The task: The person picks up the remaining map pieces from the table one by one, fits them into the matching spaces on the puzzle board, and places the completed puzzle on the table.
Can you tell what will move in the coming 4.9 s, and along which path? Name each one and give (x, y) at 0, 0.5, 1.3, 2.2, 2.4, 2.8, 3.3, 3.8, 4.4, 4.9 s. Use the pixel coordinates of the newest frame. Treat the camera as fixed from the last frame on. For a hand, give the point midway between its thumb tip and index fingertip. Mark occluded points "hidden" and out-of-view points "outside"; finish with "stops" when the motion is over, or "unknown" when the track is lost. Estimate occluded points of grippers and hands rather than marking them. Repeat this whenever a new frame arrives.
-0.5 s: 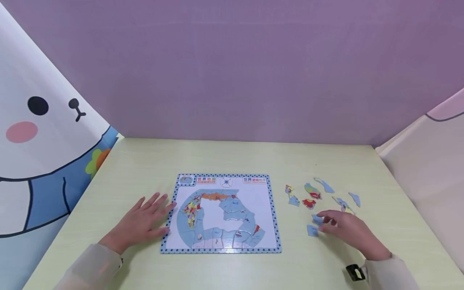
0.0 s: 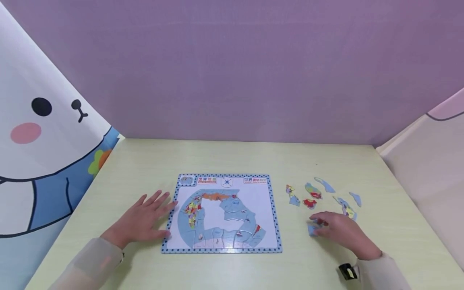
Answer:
small light blue ocean puzzle piece: (312, 230) (312, 230) (312, 231) (312, 230) (312, 230) (311, 229) (312, 231) (310, 232) (304, 228) (301, 225)
right hand: (310, 228) (314, 231) (313, 233) (311, 234) (311, 233) (310, 233) (311, 232) (310, 232) (304, 228) (300, 223)

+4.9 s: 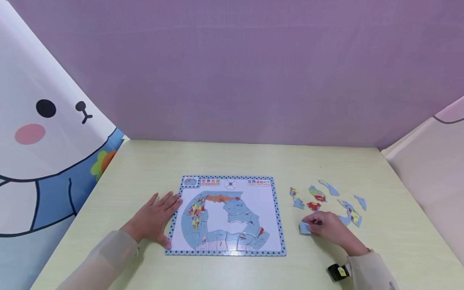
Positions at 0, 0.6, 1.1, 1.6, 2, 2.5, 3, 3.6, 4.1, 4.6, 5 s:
small light blue ocean puzzle piece: (305, 228) (301, 224) (295, 222) (289, 220) (282, 219) (273, 219) (264, 217) (253, 216) (244, 217) (233, 219) (226, 220)
right hand: (304, 226) (301, 221) (293, 219) (287, 217) (280, 217) (270, 217) (262, 213) (251, 213) (243, 214) (231, 216) (224, 217)

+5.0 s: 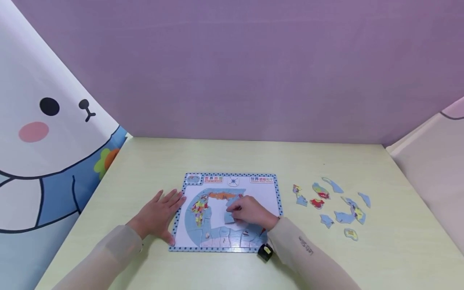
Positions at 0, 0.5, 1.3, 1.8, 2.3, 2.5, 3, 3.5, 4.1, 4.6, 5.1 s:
small light blue ocean puzzle piece: (229, 217) (220, 220) (216, 220) (215, 221) stops
right hand: (227, 214) (219, 217) (213, 215) (212, 218) (213, 219) (212, 221) stops

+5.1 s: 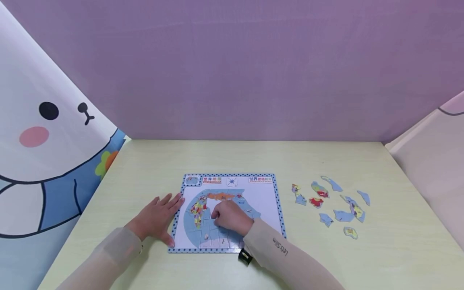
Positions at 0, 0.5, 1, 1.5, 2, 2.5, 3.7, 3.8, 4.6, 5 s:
right hand: (211, 224) (210, 224) (209, 224) (211, 222) (216, 215) (226, 210) (247, 203) (251, 203) (278, 200) (290, 197)

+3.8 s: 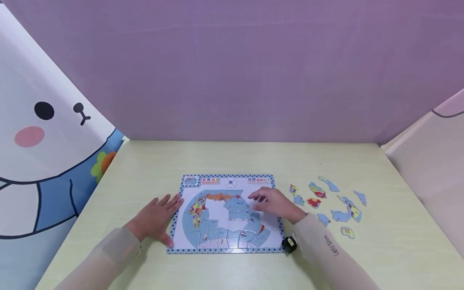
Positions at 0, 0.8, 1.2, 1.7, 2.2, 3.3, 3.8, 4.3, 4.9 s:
right hand: (249, 204) (277, 201) (289, 197) (297, 194) (301, 196) (297, 199) stops

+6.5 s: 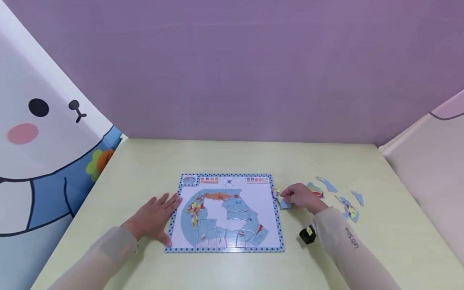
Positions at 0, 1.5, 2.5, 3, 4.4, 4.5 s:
elongated blue and yellow map puzzle piece: (281, 198) (262, 197) (251, 198) (248, 198) (230, 202) (228, 202)
right hand: (282, 200) (262, 197) (251, 199) (247, 199) (229, 203) (228, 203)

